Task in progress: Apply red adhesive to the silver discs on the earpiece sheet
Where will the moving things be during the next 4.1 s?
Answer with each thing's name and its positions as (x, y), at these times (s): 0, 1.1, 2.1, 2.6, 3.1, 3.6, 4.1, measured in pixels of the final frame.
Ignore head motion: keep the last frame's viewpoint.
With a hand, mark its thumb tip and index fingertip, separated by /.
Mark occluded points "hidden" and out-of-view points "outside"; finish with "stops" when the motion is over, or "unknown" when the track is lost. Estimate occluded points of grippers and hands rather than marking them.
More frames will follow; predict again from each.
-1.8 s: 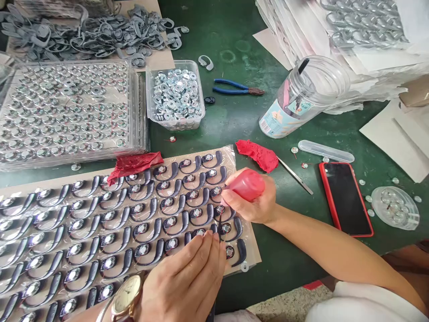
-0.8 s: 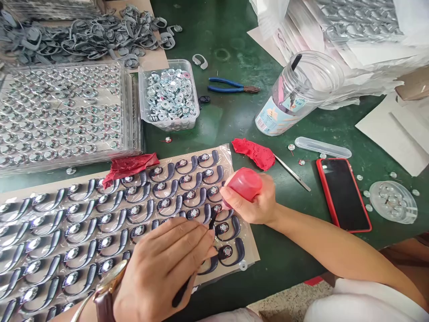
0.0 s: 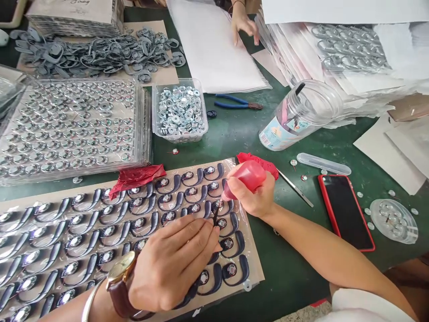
red adhesive squeeze bottle: (246, 177) hidden (245, 179) (242, 182) (240, 161) (234, 164) (239, 160)
black tweezers: (215, 219) (219, 223) (215, 223) (193, 248) (209, 201) (213, 204) (213, 204)
left hand: (208, 253)/(219, 236) (218, 273)/(226, 247) (212, 257)/(221, 241) (201, 240)/(215, 235) (206, 230)/(215, 216) (210, 248)/(221, 225) (208, 241)/(220, 221)

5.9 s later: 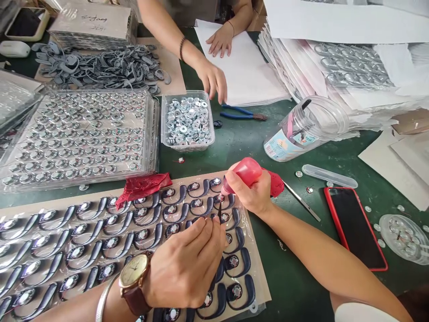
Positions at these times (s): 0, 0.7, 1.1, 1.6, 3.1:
red adhesive squeeze bottle: (243, 174) (244, 156) (240, 157) (237, 156) (242, 156)
black tweezers: (220, 216) (212, 198) (215, 195) (215, 195) (201, 212)
left hand: (214, 262)/(226, 237) (206, 230)/(219, 214) (212, 225)/(223, 209) (214, 228)/(225, 212) (203, 210)/(218, 203)
right hand: (225, 175)/(230, 189) (229, 151)/(231, 167) (224, 156)/(225, 171) (221, 155)/(225, 171) (226, 152)/(230, 172)

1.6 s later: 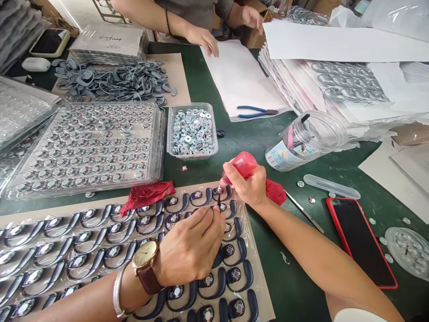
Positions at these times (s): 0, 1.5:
black tweezers: (219, 204) (204, 222)
left hand: (217, 238)/(228, 222) (206, 220)/(221, 212)

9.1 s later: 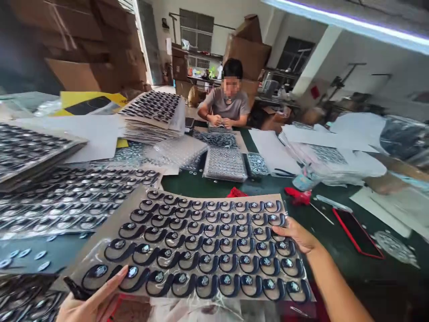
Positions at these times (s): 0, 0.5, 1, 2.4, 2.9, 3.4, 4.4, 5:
red adhesive squeeze bottle: (303, 198) (303, 198) hidden hidden (261, 179) (249, 177) (219, 180) (217, 181)
black tweezers: hidden hidden (175, 221) hidden (193, 240) (187, 218) (203, 199) (204, 199)
cardboard sheet of earpieces: (201, 243) (250, 227) (249, 209) stops
right hand: (275, 227)/(266, 216) (302, 216)/(306, 207) (313, 198)/(304, 191) unknown

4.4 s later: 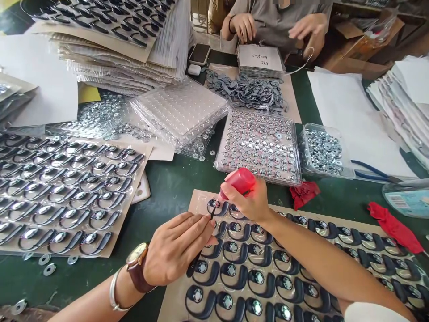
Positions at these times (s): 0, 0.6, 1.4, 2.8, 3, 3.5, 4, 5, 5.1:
red adhesive squeeze bottle: (239, 182) (236, 183) (240, 180) (241, 187) (244, 187) (236, 187) (240, 183) (235, 207) (236, 208)
black tweezers: (204, 234) (207, 232) (206, 231) (186, 195) (183, 215) (216, 222) (205, 231) (209, 244) (209, 244)
left hand: (213, 239)/(217, 226) (213, 239)/(217, 228) (211, 237)/(217, 227) (200, 194)/(204, 200) (199, 211)/(208, 210) (219, 248)/(223, 236) (206, 258)/(213, 243) (211, 272)/(216, 260) (211, 273)/(216, 260)
right hand: (222, 187)/(224, 190) (218, 189)/(223, 194) (221, 185)/(226, 192) (221, 192)/(226, 192) (224, 192)/(227, 190) (218, 193)/(222, 193) (222, 192)/(228, 197) (217, 213)/(221, 212) (218, 213)/(222, 210)

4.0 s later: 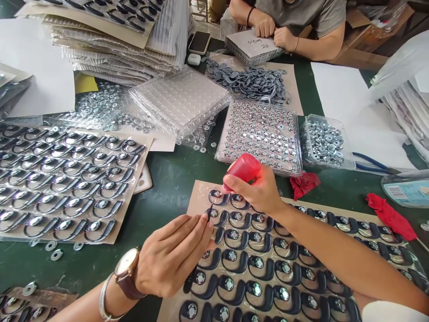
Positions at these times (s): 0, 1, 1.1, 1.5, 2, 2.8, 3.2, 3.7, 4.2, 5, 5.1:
red adhesive squeeze bottle: (242, 170) (236, 195) (238, 196) (236, 192) (240, 192) (237, 194) (235, 214) (236, 212) (238, 214) stops
black tweezers: (206, 219) (210, 231) (211, 231) (210, 231) (193, 250) (173, 258) (202, 254) (203, 253) (203, 254) (169, 279) (164, 272)
left hand: (208, 243)/(215, 230) (213, 257)/(217, 246) (213, 258)/(217, 246) (213, 257)/(217, 245) (202, 243)/(214, 235) (195, 241)/(206, 236) (203, 282)/(208, 269) (202, 278)/(209, 269) (203, 279)/(210, 268) (192, 258)/(203, 255) (189, 252)/(201, 252)
right hand: (224, 181)/(229, 186) (218, 202)/(222, 202) (219, 201)/(223, 200) (218, 197)/(224, 200) (221, 196)/(226, 201) (215, 209)/(225, 211) (213, 226)/(219, 222) (215, 223)/(220, 226) (216, 223)/(222, 228) (216, 226)/(220, 231) (216, 227)/(218, 232)

